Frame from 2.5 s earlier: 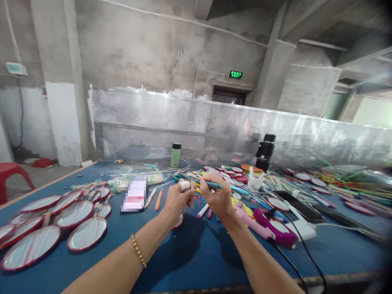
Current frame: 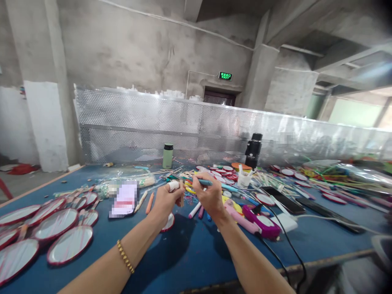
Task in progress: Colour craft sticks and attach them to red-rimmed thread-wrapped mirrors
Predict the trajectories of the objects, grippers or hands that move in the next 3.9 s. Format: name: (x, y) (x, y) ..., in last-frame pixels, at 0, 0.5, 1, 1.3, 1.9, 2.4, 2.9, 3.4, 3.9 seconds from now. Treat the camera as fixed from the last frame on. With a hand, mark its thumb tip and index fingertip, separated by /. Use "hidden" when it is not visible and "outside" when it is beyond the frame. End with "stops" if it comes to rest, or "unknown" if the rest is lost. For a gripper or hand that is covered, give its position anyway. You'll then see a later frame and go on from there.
teal marker pen: (203, 181) (254, 168) (212, 174) (210, 175) (213, 173) (208, 178) (210, 177) (211, 178) (208, 181)
right hand: (195, 178)/(192, 182) (248, 157)/(242, 163) (202, 169)/(200, 172) (200, 169)/(197, 176) (206, 167)/(209, 177) (195, 173)/(192, 178) (200, 172)/(196, 176) (201, 172)/(197, 178) (197, 176)/(193, 183)

